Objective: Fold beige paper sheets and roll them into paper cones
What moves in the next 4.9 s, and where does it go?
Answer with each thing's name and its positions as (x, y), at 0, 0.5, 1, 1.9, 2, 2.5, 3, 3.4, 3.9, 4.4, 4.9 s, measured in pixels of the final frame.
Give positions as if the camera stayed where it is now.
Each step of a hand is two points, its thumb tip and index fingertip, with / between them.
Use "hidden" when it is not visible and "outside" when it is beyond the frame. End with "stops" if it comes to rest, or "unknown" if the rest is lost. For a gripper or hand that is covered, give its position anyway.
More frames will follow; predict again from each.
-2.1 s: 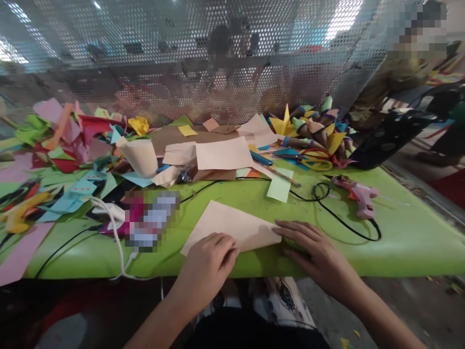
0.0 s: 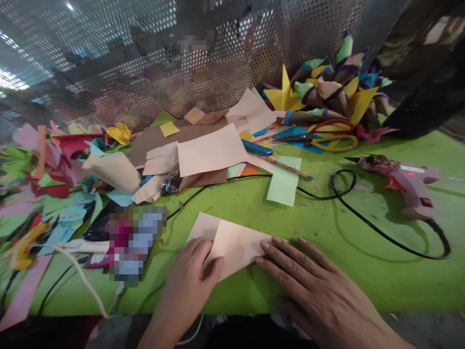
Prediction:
beige paper sheet: (227, 245) (227, 246) (225, 247) (214, 250) (212, 251) (213, 250) (198, 262) (216, 258) (231, 261) (204, 314) (195, 245)
left hand: (217, 255)/(210, 266) (214, 255)/(219, 226) (215, 256)/(223, 230) (250, 299)/(251, 258) (252, 300)/(249, 259) (248, 306)/(243, 265) (221, 321)/(222, 282) (220, 321)/(223, 284) (184, 347)/(187, 318) unknown
right hand: (278, 290)/(257, 261) (283, 289)/(257, 259) (280, 290)/(257, 260) (282, 286)/(257, 257) (279, 290)/(255, 258) (274, 290)/(257, 258) (266, 297)/(248, 264) (258, 305)/(236, 276) (271, 311)/(250, 289) outside (223, 250)/(222, 222)

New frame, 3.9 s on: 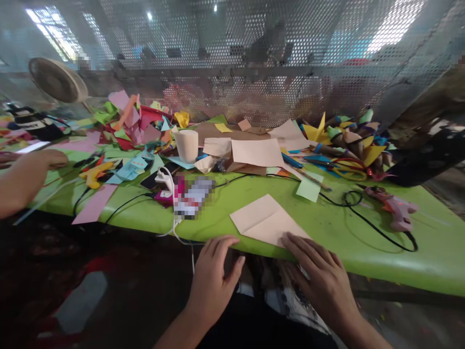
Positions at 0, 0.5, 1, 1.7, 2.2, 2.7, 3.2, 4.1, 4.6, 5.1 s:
beige paper sheet: (267, 223) (256, 238) (265, 192) (278, 194) (276, 203) (282, 201) (284, 204) (287, 192) (260, 199) (266, 192)
right hand: (293, 261)/(283, 240) (301, 271)/(282, 258) (292, 192)/(282, 186) (282, 180)/(282, 176) (289, 184)/(286, 186) (293, 172)/(282, 171) (283, 180)/(284, 188) (286, 176)/(285, 181) (273, 198)/(275, 173) (281, 181)/(279, 189)

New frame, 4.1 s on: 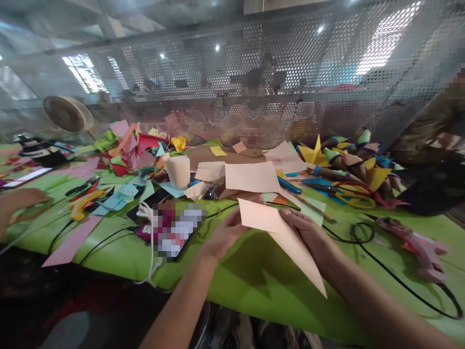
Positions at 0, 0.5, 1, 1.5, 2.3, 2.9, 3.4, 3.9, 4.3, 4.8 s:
beige paper sheet: (280, 233) (251, 238) (257, 229) (249, 229) (240, 227) (243, 224) (255, 241) (274, 261) (272, 267) (270, 270)
left hand: (262, 224)/(264, 203) (245, 211)/(246, 212) (253, 217)/(253, 215) (246, 214)/(246, 211) (236, 211)/(236, 211) (236, 212)/(237, 209) (252, 231)/(259, 220) (258, 234)/(271, 218) (279, 324)/(273, 269) (261, 296)/(270, 274)
right hand: (279, 211)/(279, 215) (264, 239)/(267, 206) (273, 218)/(273, 224) (296, 183)/(294, 182) (339, 191)/(331, 184) (333, 185)/(329, 181) (325, 188)/(320, 183) (291, 241)/(285, 232) (307, 198)/(305, 192) (299, 189)/(297, 179)

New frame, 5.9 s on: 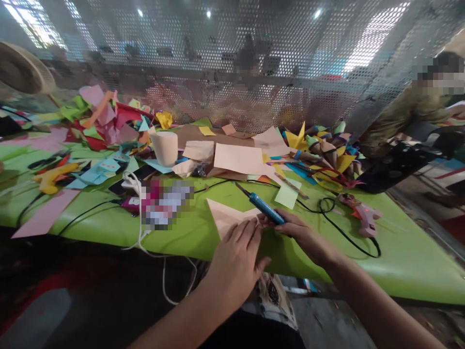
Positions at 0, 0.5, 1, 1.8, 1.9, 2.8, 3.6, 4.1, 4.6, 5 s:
blue utility knife: (266, 209) (314, 235) (304, 244) (303, 251) (303, 251) (303, 262) (300, 260) (295, 259) (297, 265) (294, 267)
left hand: (265, 255)/(263, 225) (247, 250)/(249, 233) (248, 255)/(254, 227) (249, 257)/(256, 229) unknown
right hand: (276, 230)/(264, 221) (317, 246)/(308, 225) (306, 251)/(295, 232) (307, 258)/(294, 240) (307, 259)/(294, 241) (304, 268)/(292, 249) (304, 267)/(294, 246) (299, 267)/(289, 247) (302, 274)/(292, 251) (296, 276)/(288, 252)

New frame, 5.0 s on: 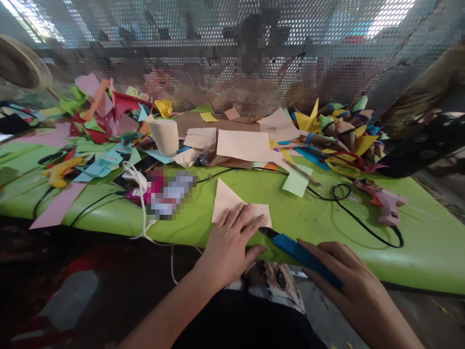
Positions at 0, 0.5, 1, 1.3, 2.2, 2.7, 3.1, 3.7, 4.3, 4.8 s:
blue utility knife: (304, 257) (298, 253) (303, 256) (297, 253) (293, 253) (287, 253) (282, 251) (274, 251) (257, 248) (306, 205)
left hand: (265, 246)/(264, 216) (243, 230)/(253, 214) (252, 234)/(258, 211) (255, 236)/(259, 211) (244, 228)/(253, 210) (252, 235)/(255, 210) (246, 222)/(254, 209) (238, 219)/(251, 210) (236, 215)/(250, 210) (236, 222)/(249, 210)
right hand: (305, 266)/(296, 242) (302, 261)/(293, 239) (307, 265)/(297, 241) (301, 261)/(293, 239) (297, 260)/(288, 238) (291, 261)/(281, 240) (286, 259)/(277, 239) (277, 259)/(268, 239) (262, 254)/(254, 236) (304, 214)/(297, 196)

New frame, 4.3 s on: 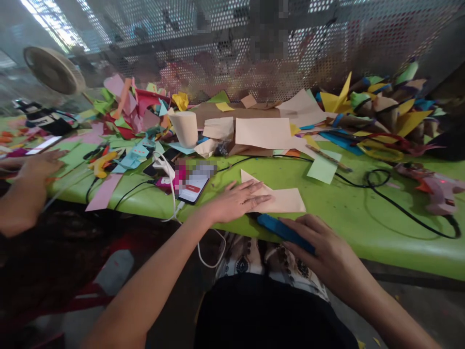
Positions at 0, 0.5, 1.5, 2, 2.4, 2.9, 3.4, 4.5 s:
beige paper sheet: (258, 193) (260, 192) (261, 195) (265, 198) (262, 195) (273, 187) (280, 192) (276, 189)
blue utility knife: (283, 232) (339, 189) (340, 135) hidden hidden hidden hidden hidden
beige paper strip: hidden hidden (283, 195) (311, 166) (334, 141) stops
left hand: (259, 201)/(273, 197) (259, 208)/(272, 197) (257, 208)/(267, 181) (256, 219)/(262, 189) (257, 209)/(263, 197) (260, 194)/(261, 174) (259, 197)/(262, 178) (262, 195)/(263, 193)
right hand: (288, 239)/(278, 222) (336, 199)/(327, 181) (281, 194)/(277, 183) unknown

